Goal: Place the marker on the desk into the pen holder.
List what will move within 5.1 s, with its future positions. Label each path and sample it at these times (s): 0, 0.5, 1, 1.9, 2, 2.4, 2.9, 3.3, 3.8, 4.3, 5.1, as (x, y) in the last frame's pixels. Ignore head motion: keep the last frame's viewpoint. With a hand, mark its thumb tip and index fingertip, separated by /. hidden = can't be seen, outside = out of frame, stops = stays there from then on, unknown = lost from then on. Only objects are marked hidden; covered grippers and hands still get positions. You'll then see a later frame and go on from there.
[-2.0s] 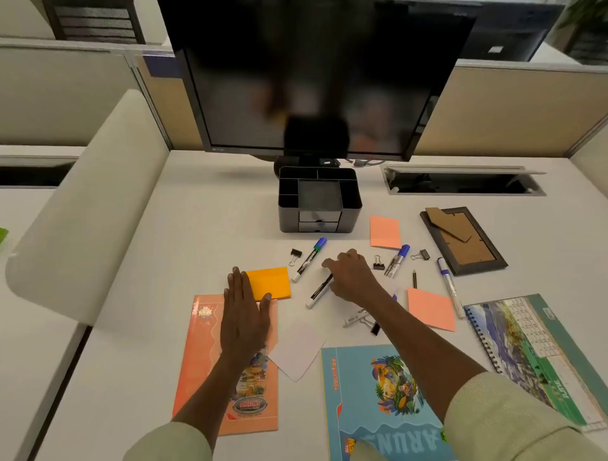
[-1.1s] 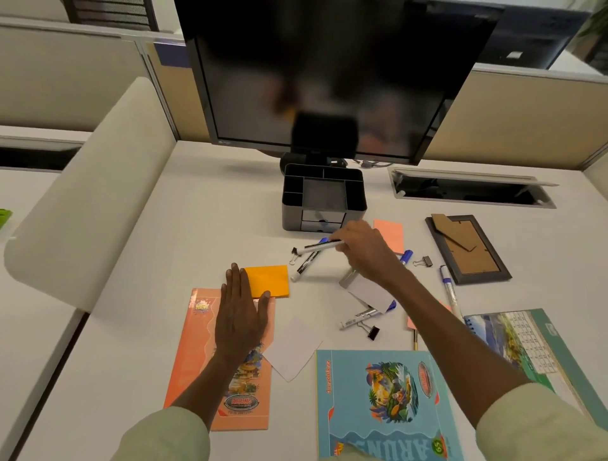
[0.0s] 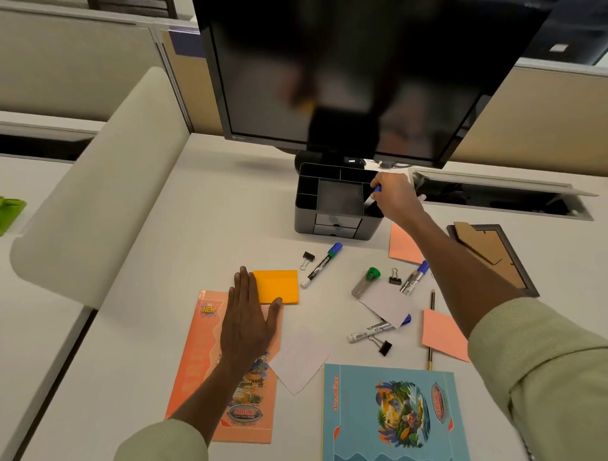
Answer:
white marker with blue cap and green band: (321, 265) (321, 265) (321, 265) (320, 256) (320, 245) (361, 203) (389, 189) (376, 199) stops
printed white marker with blue cap: (414, 278) (414, 278) (414, 278) (414, 278) (414, 278) (414, 278) (414, 278) (414, 278) (414, 278) (415, 280) (425, 269)
right hand: (380, 191)/(376, 187) (383, 190)/(387, 165) (352, 203)/(349, 209) (342, 247)/(333, 247) (346, 240)/(334, 236) (387, 197)/(377, 186) (403, 182)/(400, 173) (379, 192)/(383, 180) (404, 199)/(407, 194) (419, 257)/(431, 256) (433, 241)/(440, 241)

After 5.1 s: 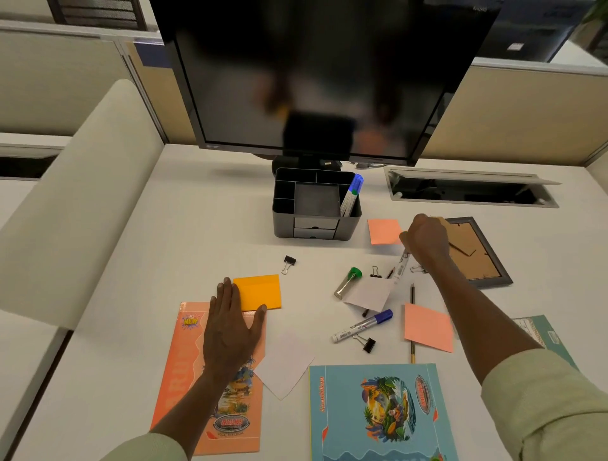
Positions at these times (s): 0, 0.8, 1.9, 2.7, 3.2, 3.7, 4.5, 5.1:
printed white marker with blue cap: (402, 264) (363, 181) (353, 200) (353, 200) (353, 200) (353, 200) (353, 200) hidden
printed white marker with blue cap: (362, 326) (362, 326) (362, 326) (357, 330) (360, 326) (371, 313) (369, 185) (347, 196)
right hand: (409, 236)/(416, 236) (369, 156)/(378, 147) (380, 254)/(374, 254) (362, 324)/(357, 317) (368, 322)/(363, 314) (377, 318)/(375, 314) (375, 181)/(376, 177) (362, 179)/(359, 158)

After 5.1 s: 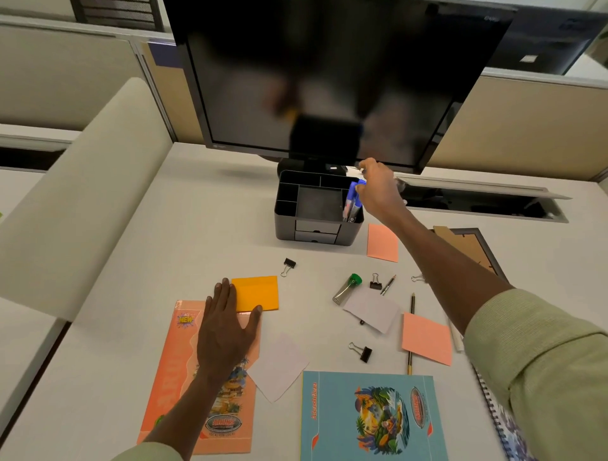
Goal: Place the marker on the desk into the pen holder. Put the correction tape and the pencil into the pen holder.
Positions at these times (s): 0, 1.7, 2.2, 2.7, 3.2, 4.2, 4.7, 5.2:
white marker with blue and white cap: (456, 336) (459, 319) (434, 246) (373, 189) (352, 201) (347, 201) stops
small clear tube with green cap: (347, 288) (347, 288) (347, 288) (347, 288) (347, 288) (344, 291) (342, 292) (322, 243)
right hand: (365, 185)/(363, 165) (448, 300)/(453, 297) (414, 231)/(429, 203) (369, 175)/(381, 156) (364, 194)/(372, 177) (344, 274)/(359, 272) (349, 275)/(357, 284) (326, 231)/(327, 233)

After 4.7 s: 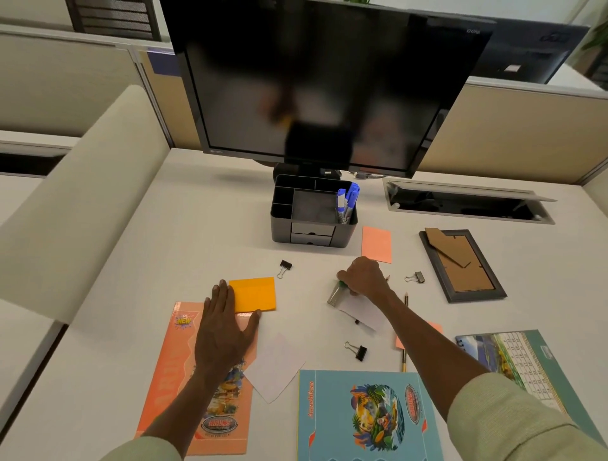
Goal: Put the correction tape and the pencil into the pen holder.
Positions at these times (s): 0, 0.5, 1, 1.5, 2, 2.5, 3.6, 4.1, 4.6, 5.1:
small clear tube with green cap: (337, 293) (318, 244) (293, 200) (286, 214) stops
black and gold pencil: (404, 354) (404, 354) (404, 354) (404, 354) (404, 354) (404, 354) (408, 336) (404, 334) (407, 312) (408, 274)
right hand: (344, 276)/(352, 284) (321, 232)/(323, 234) (295, 199)/(298, 187) (283, 213)/(287, 203) (304, 217)/(303, 228) (325, 246)/(323, 252) (402, 300)/(415, 296) (407, 301)/(418, 289) (411, 278)/(423, 293) (421, 250)/(419, 261)

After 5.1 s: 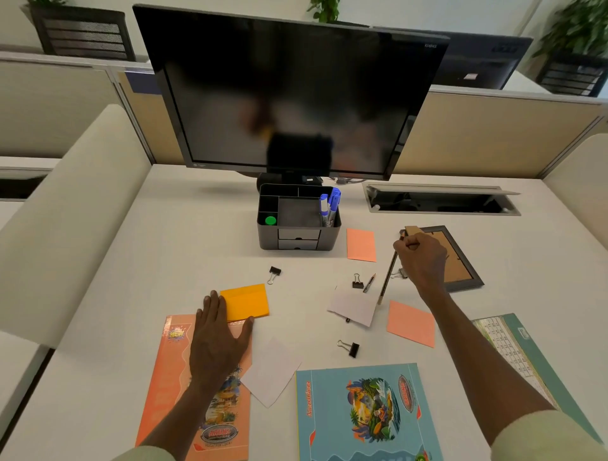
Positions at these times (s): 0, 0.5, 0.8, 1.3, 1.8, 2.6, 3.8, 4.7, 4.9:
black and gold pencil: (390, 268) (335, 202) (294, 175) (279, 190) stops
dark gray pencil: (366, 291) (366, 291) (366, 291) (366, 291) (366, 291) (366, 288) (373, 238) (274, 191) (275, 193)
right hand: (401, 246)/(401, 256) (345, 174)/(345, 177) (302, 150)/(302, 150) (283, 172)/(285, 175) (303, 182)/(299, 179) (371, 273)/(382, 273) (378, 218)/(380, 230) (277, 172)/(278, 177) (279, 182)/(279, 190)

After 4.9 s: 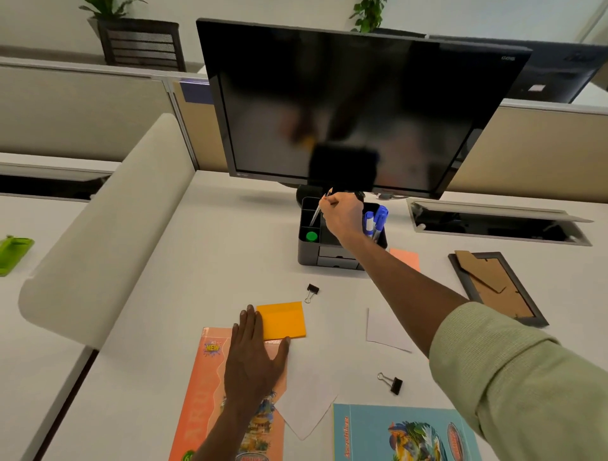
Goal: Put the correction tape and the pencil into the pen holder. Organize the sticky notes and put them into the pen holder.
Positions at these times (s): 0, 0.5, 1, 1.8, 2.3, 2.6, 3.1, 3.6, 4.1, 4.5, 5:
yellow-orange sticky note pad: (281, 320) (281, 320) (281, 320) (281, 320) (282, 321) (281, 320) (312, 312) (351, 348) (354, 332) (347, 326) (341, 325)
salmon pink sticky note pad: (456, 364) (456, 364) (456, 364) (461, 362) (464, 363) (459, 368) (439, 333) (365, 313) (358, 334) (350, 326) (344, 324)
left hand: (286, 340)/(256, 312) (284, 341)/(255, 313) (286, 341)/(257, 314) (286, 337)/(254, 310) (281, 323)/(269, 292) (281, 323)/(272, 302) (305, 302)/(309, 311) (345, 317)/(363, 320) (337, 326)/(343, 321) (329, 321)/(338, 314) (324, 320)/(333, 313)
right hand: (325, 198)/(324, 206) (370, 234)/(361, 241) (403, 316)/(396, 321) (449, 362)/(456, 332) (450, 361)/(457, 336) (457, 352)/(454, 342) (437, 315)/(436, 309) (352, 308)/(353, 316) (409, 284)/(421, 286) (389, 271)/(421, 269) (396, 277)/(421, 271)

